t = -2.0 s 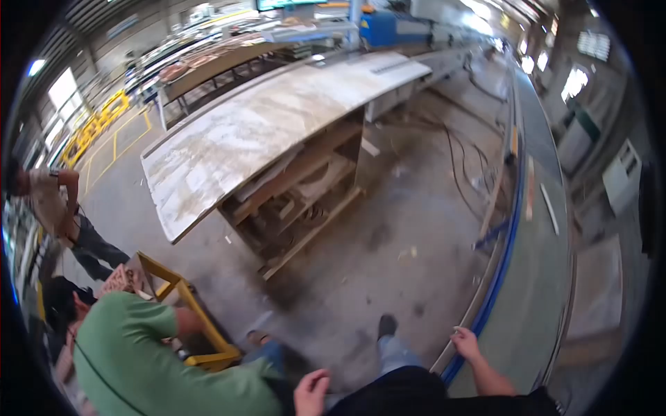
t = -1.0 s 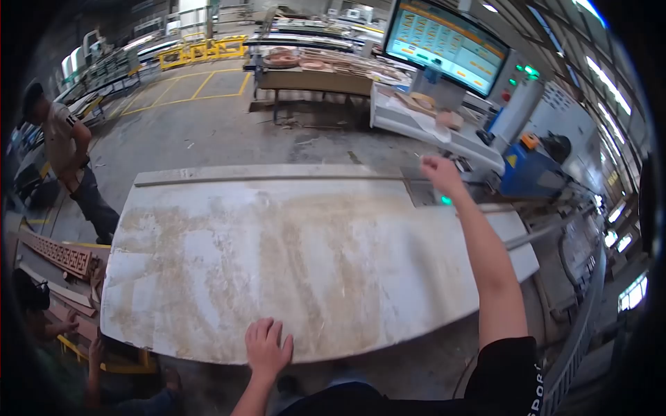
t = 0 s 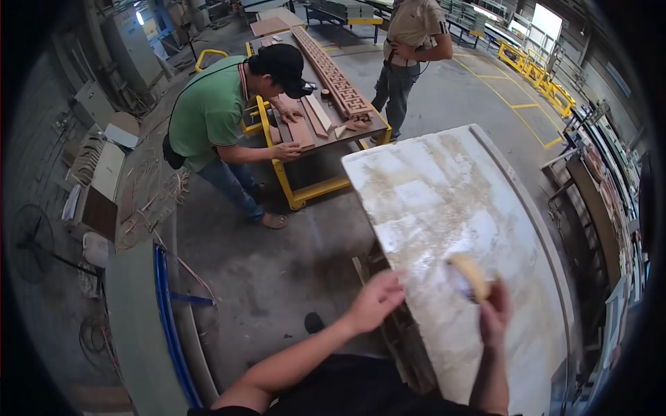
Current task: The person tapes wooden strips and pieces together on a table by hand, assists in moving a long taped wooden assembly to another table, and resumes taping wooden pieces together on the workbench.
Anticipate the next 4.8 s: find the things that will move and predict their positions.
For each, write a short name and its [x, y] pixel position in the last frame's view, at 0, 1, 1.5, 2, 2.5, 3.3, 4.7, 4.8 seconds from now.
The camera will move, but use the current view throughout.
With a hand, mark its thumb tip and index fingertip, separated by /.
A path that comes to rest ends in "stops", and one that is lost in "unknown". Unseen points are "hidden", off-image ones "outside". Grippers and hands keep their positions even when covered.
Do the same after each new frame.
roll of masking tape: [467, 278] [283, 141] [295, 142] [314, 141] stops
left hand: [400, 294]/[407, 275] [272, 146]/[274, 144] [290, 142]/[291, 142] [309, 138]/[309, 139] [303, 137]/[303, 137] [301, 137]/[300, 137] [297, 136]/[295, 136] [297, 135]/[294, 135]
right hand: [480, 306]/[493, 275] [276, 142]/[282, 133] [291, 140]/[299, 137] [311, 143]/[319, 140] [311, 135]/[318, 132] stops

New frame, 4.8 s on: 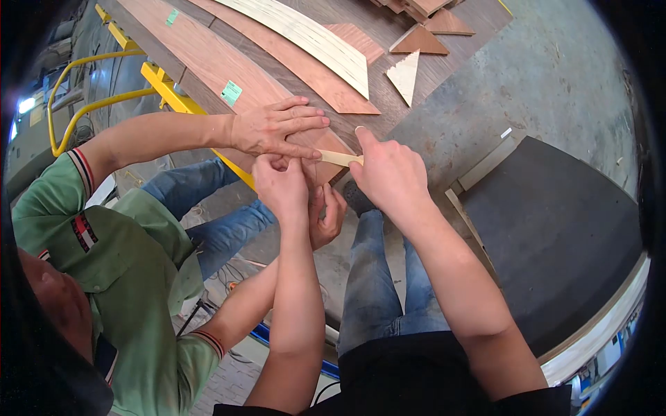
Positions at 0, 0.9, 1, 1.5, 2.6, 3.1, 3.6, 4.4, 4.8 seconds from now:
left hand: [292, 158]/[284, 161] [346, 183]/[341, 149] [346, 182]/[341, 150] [337, 168]/[337, 147] [336, 173]/[342, 156] [336, 172]/[340, 159] [329, 175]/[339, 160] [331, 164]/[341, 158] [333, 169]/[342, 160]
right hand: [358, 165]/[364, 139] [353, 157]/[362, 156] [355, 158]/[365, 154] [362, 164]/[369, 144] [362, 164]/[366, 166] [350, 162]/[358, 164] [345, 160]/[352, 165] [348, 156]/[355, 160] [353, 159]/[357, 162]

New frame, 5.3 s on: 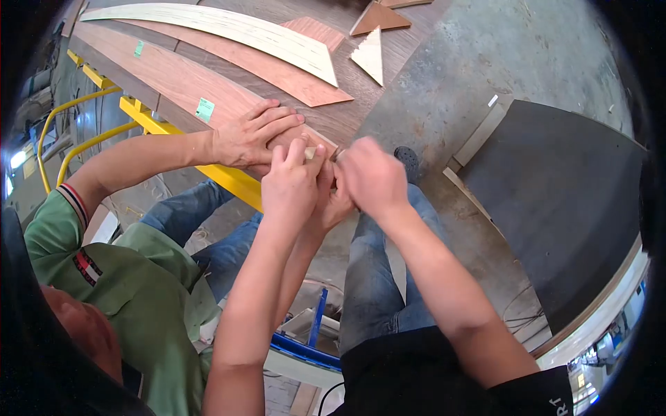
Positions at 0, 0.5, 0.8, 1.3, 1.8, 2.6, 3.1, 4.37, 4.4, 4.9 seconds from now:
roll of masking tape: hidden [381, 216] [376, 236] [217, 121] stops
left hand: [318, 167]/[324, 154] [311, 152]/[300, 141] [374, 258]/[369, 243] [257, 255]/[243, 235] [340, 217]/[330, 202] [281, 151]/[268, 158] [321, 239]/[308, 230] [362, 268]/[361, 255] [361, 267]/[360, 254] [356, 271]/[353, 264]
right hand: [343, 168]/[347, 167] [382, 192]/[393, 173] [378, 209]/[394, 178] [302, 174]/[318, 130] [308, 156]/[318, 112] [317, 150]/[323, 109] [318, 153]/[320, 111] [318, 163]/[321, 111] [318, 164]/[321, 112] [324, 172]/[319, 117]

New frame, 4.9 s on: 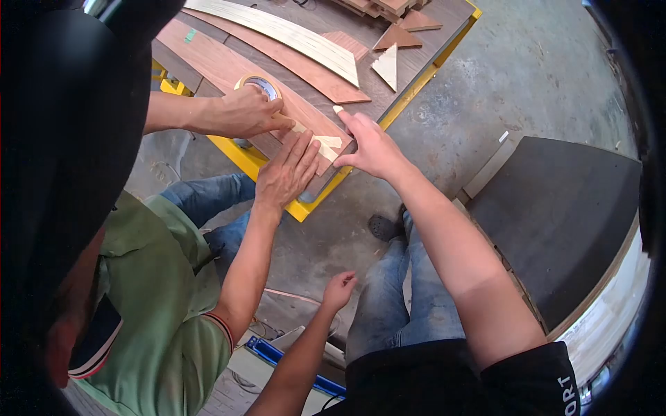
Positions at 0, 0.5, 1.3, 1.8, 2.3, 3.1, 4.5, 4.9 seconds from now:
left hand: [355, 279]/[354, 273] [343, 237]/[338, 222] [336, 170]/[325, 150] [334, 169]/[325, 153] [331, 170]/[320, 151] [287, 124]/[245, 105] [265, 99]/[230, 95] [260, 97]/[231, 95]
right hand: [339, 159]/[341, 111] [342, 158]/[338, 117] [340, 162]/[331, 117] [340, 162]/[328, 117] [336, 162]/[328, 114] [316, 151]/[330, 107] [315, 151]/[325, 111] [314, 152]/[324, 111]

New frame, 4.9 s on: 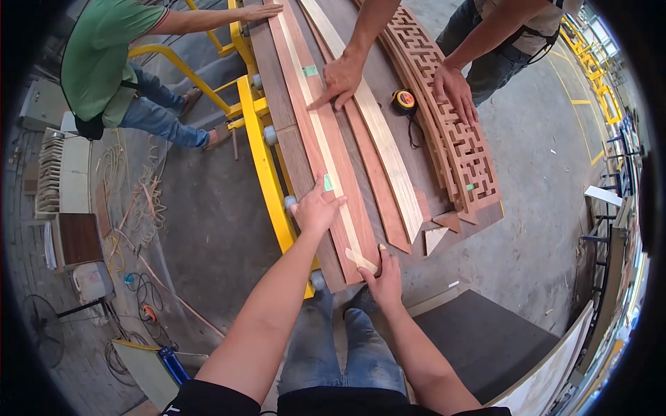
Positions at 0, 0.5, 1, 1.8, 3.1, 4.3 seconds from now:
left hand: [346, 201]/[318, 173] [340, 190]/[320, 174] [333, 191]/[323, 177] stops
right hand: [360, 270]/[384, 247] [360, 270]/[383, 248] [360, 270]/[384, 248] [360, 272]/[384, 249] [347, 233]/[353, 214] [345, 233]/[350, 214]

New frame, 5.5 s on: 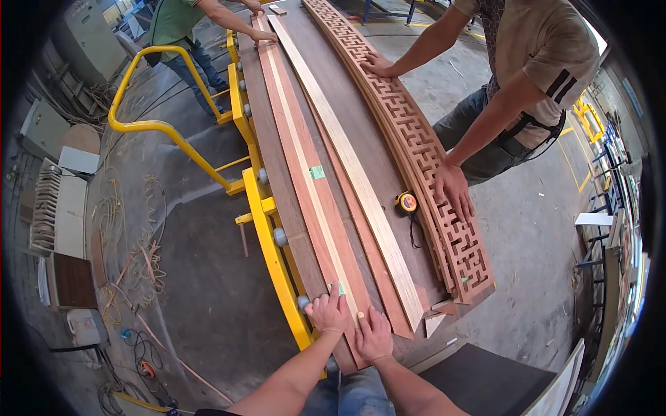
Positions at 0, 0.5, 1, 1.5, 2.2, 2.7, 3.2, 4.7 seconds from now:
left hand: [343, 298]/[336, 283] [346, 296]/[336, 283] [346, 297]/[335, 283] [346, 298]/[334, 283] [346, 297]/[335, 283] [346, 298]/[334, 284] [347, 298]/[335, 286] [278, 410]/[273, 400]
right hand: [357, 331]/[361, 316] [357, 330]/[361, 316] [357, 330]/[360, 316] [356, 330]/[360, 316] [356, 330]/[359, 316] [358, 329]/[362, 314] [356, 331]/[361, 316] [385, 355]/[396, 337]

